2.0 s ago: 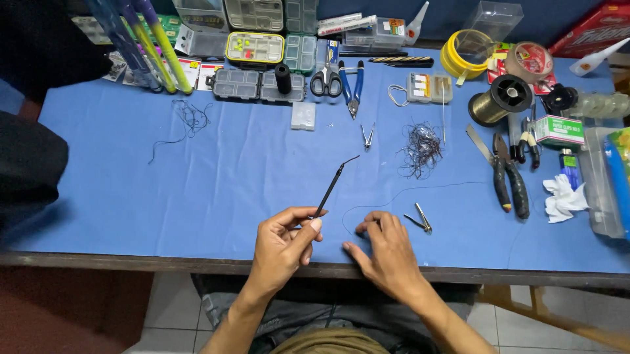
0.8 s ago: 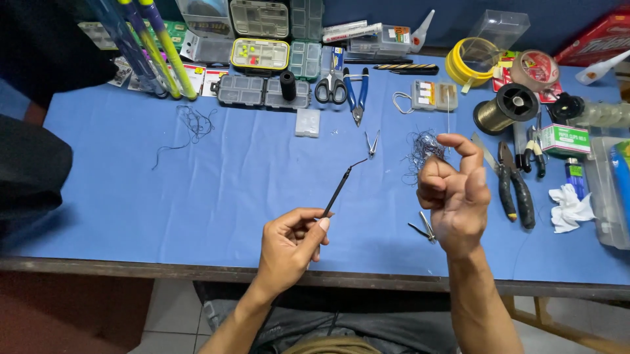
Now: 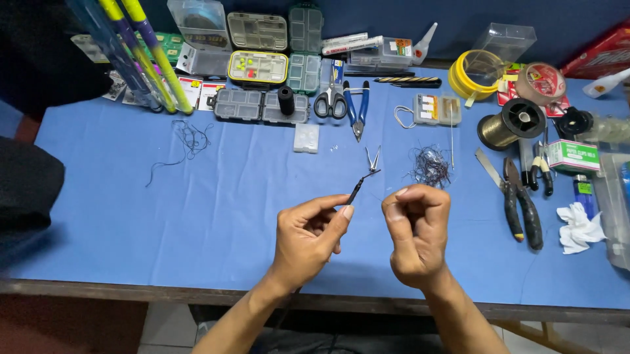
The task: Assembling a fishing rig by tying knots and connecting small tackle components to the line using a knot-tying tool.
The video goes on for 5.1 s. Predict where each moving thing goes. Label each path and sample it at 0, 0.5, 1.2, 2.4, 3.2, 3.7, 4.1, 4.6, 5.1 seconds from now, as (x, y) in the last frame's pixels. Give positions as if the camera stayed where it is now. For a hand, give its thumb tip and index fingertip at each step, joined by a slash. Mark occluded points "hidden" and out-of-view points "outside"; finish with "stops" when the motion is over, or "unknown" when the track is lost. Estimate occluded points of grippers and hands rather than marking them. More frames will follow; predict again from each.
thin black fishing rod tip: (352, 196) (352, 191) (351, 188) (367, 171) (373, 155) (370, 153) (370, 158) (368, 168) (373, 158)
long strand of thin black thread: hidden (454, 208) (452, 205) (461, 206) (471, 190) hidden hidden hidden hidden
left hand: (348, 212)/(351, 202) (352, 199)/(347, 186) (353, 193)/(353, 176) (365, 178)/(371, 169) (367, 159)/(378, 152) (361, 158)/(374, 153) (361, 162)/(375, 161) (359, 170)/(374, 165) (370, 166)/(365, 171)
right hand: (396, 208)/(400, 197) (368, 196)/(376, 197) (365, 190)/(375, 194) (388, 175)/(397, 146) (392, 167)/(399, 126) (383, 172)/(383, 115) (380, 166)/(365, 142) (376, 166)/(370, 156) (376, 164)/(374, 161)

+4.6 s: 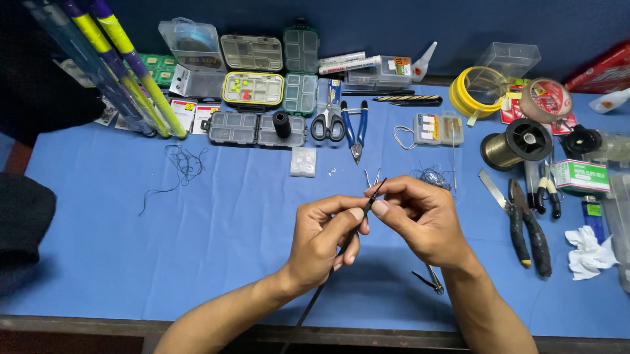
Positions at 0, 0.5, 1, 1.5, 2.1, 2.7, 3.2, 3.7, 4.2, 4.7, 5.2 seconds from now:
thin black fishing rod tip: (366, 207) (371, 199) (365, 202) (359, 208) (359, 206) (360, 202) (365, 203) (364, 204) (366, 211) (363, 210) (359, 250)
long strand of thin black thread: hidden hidden (474, 240) (477, 240) (476, 242) (475, 243) (473, 241) (473, 239) (475, 241) (475, 240) (479, 255)
left hand: (357, 211)/(373, 205) (368, 211)/(363, 212) (358, 204)/(358, 206) (348, 200)/(349, 200) (351, 203)/(351, 203) (354, 203)/(354, 202) (358, 205)/(357, 206) (356, 201)/(357, 207) (360, 205)/(360, 211) (357, 208)/(351, 203) (370, 246)/(371, 223)
right hand: (375, 205)/(368, 193) (375, 204)/(373, 199) (373, 202)/(371, 192) (384, 205)/(381, 193) (376, 208)/(374, 211) (378, 209)/(374, 211) (379, 208)/(373, 208) (373, 212)/(370, 214) (374, 213)/(373, 217) (372, 208)/(370, 214) (378, 225)/(376, 232)

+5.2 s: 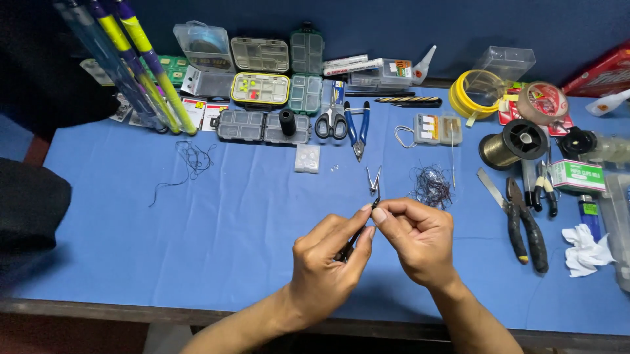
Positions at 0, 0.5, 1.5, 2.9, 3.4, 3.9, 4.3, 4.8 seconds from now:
thin black fishing rod tip: (358, 234) (366, 245) (362, 271) stops
long strand of thin black thread: (471, 237) (381, 252) (382, 275) stops
left hand: (369, 230)/(370, 206) (362, 262)/(365, 241) (350, 284)/(366, 269) (360, 290)/(356, 291) (356, 289)/(364, 278) (354, 285)/(368, 284) (359, 287)/(351, 287) (358, 288)/(356, 284)
right hand: (376, 212)/(375, 219) (396, 257)/(393, 262) (401, 278)/(398, 285) stops

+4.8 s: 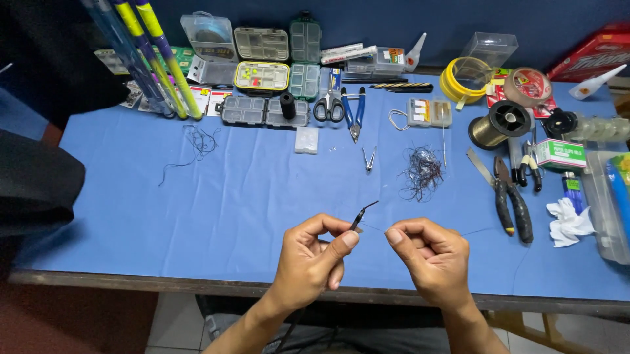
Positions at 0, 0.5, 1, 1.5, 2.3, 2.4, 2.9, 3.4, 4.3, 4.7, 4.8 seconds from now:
thin black fishing rod tip: (355, 223) (354, 221) (358, 222) (356, 213) (338, 207) (342, 209) (354, 204) (356, 204) (358, 203) (358, 203) (350, 199)
silver nail clipper: hidden hidden hidden hidden (417, 238) (414, 237) (398, 252) (388, 213) (383, 217) (386, 216) (397, 213)
long strand of thin black thread: (375, 228) (374, 227) (377, 228) (378, 225) (425, 226) (425, 228) (431, 230) (473, 230) (470, 227) (473, 228) (478, 228)
left hand: (354, 237)/(353, 236) (355, 236)/(348, 236) (356, 237)/(358, 231) (366, 221)/(365, 222) (350, 213)/(347, 220) (354, 215)/(351, 222) (366, 209)/(363, 216) (366, 211)/(368, 207) (367, 210)/(368, 208) (366, 209)/(367, 207) (358, 204)/(360, 202)
right hand: (392, 232)/(390, 239) (393, 232)/(390, 238) (393, 232)/(391, 239) (388, 227)/(385, 231) (420, 250)/(422, 243) (417, 250)/(417, 240) (404, 259)/(409, 269) (385, 228)/(409, 203) (375, 234)/(400, 214) (380, 228)/(402, 215) (392, 223)/(415, 211)

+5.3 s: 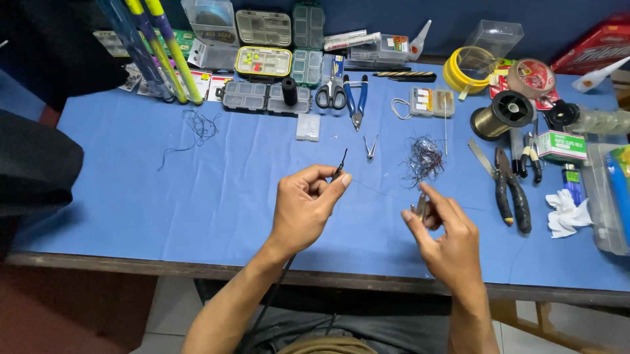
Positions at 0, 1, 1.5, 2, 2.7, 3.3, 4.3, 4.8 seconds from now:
thin black fishing rod tip: (337, 174) (360, 180) (358, 193) (356, 199) (358, 197) (357, 204) (367, 199) (354, 189)
silver nail clipper: (420, 207) (407, 227) (400, 239) stops
long strand of thin black thread: (379, 194) (458, 209) (377, 200) (377, 198) (378, 197) (377, 199) (379, 198) hidden
left hand: (346, 178)/(347, 181) (368, 189)/(369, 188) (362, 205)/(359, 201) (361, 210)/(358, 196) (362, 206)/(362, 186) (363, 209)/(365, 195) (364, 212)/(367, 191) (347, 207)/(354, 188)
right hand: (405, 216)/(419, 188) (384, 194)/(375, 185) (390, 203)/(387, 204) (391, 204)/(388, 206) (392, 204)/(389, 209) (392, 206)/(388, 210) (391, 203)/(387, 209) (383, 189)/(368, 195)

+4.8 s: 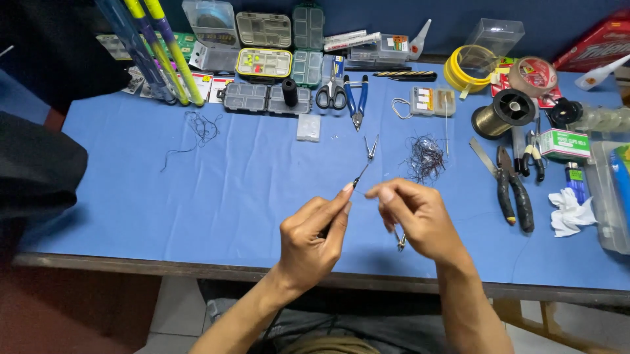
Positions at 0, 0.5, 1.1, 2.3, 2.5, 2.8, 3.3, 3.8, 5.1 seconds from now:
thin black fishing rod tip: (352, 188) (344, 185) (339, 183) (340, 183) (342, 183) (341, 183) (345, 184) (344, 184) (351, 189)
long strand of thin black thread: hidden hidden (443, 235) (375, 212) (377, 213) (376, 214) (377, 214) (374, 203) (406, 222)
left hand: (346, 205)/(352, 186) (335, 206)/(343, 188) (330, 203)/(336, 185) (332, 203)/(338, 186) (333, 204)/(340, 186) (333, 204)/(340, 187) (336, 205)/(343, 187) (336, 205)/(343, 187) (343, 211)/(347, 191)
right hand: (382, 188)/(367, 193) (335, 210)/(329, 199) (342, 195)/(335, 176) (404, 198)/(398, 185) (418, 204)/(415, 195) (425, 206)/(425, 194) (393, 196)/(391, 186) (395, 193)/(398, 192) (445, 198)/(441, 198)

